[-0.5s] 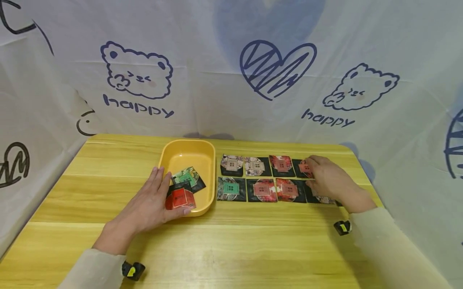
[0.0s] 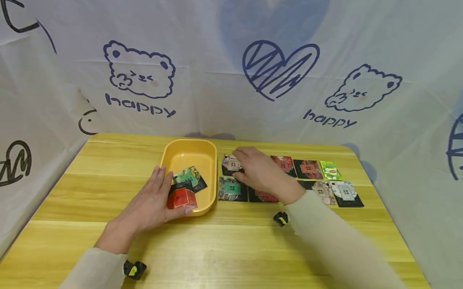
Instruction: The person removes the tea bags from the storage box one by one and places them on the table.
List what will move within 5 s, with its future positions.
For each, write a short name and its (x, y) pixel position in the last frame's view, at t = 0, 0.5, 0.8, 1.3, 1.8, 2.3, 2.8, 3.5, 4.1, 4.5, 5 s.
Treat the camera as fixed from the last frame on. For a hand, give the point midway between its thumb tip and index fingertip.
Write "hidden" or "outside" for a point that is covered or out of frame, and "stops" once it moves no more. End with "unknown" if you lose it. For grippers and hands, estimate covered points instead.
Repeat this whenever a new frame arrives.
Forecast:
red and black tea bag: (182, 197) (182, 197) (178, 197) (178, 197) (178, 195) (189, 180) (219, 175) (235, 212) (233, 217) (233, 219) (235, 221)
right hand: (232, 163) (182, 185) (180, 189) (178, 190) (179, 186) (193, 175) (221, 173) (236, 206) (232, 211) (232, 211) (227, 192)

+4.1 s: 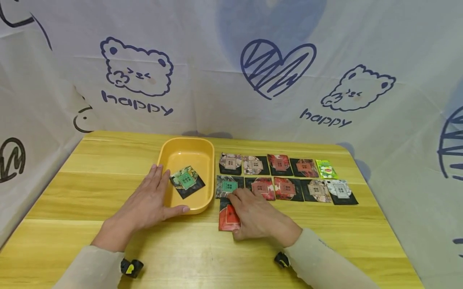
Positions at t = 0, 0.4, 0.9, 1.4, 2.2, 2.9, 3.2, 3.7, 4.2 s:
green and black tea bag: (187, 181) (187, 181) (187, 181) (187, 181) (184, 184) (184, 183) (182, 179) (204, 170) (250, 192)
right hand: (230, 209) (230, 210) (225, 190) (204, 170) (186, 181) (186, 180) (184, 176) (205, 168) (244, 187)

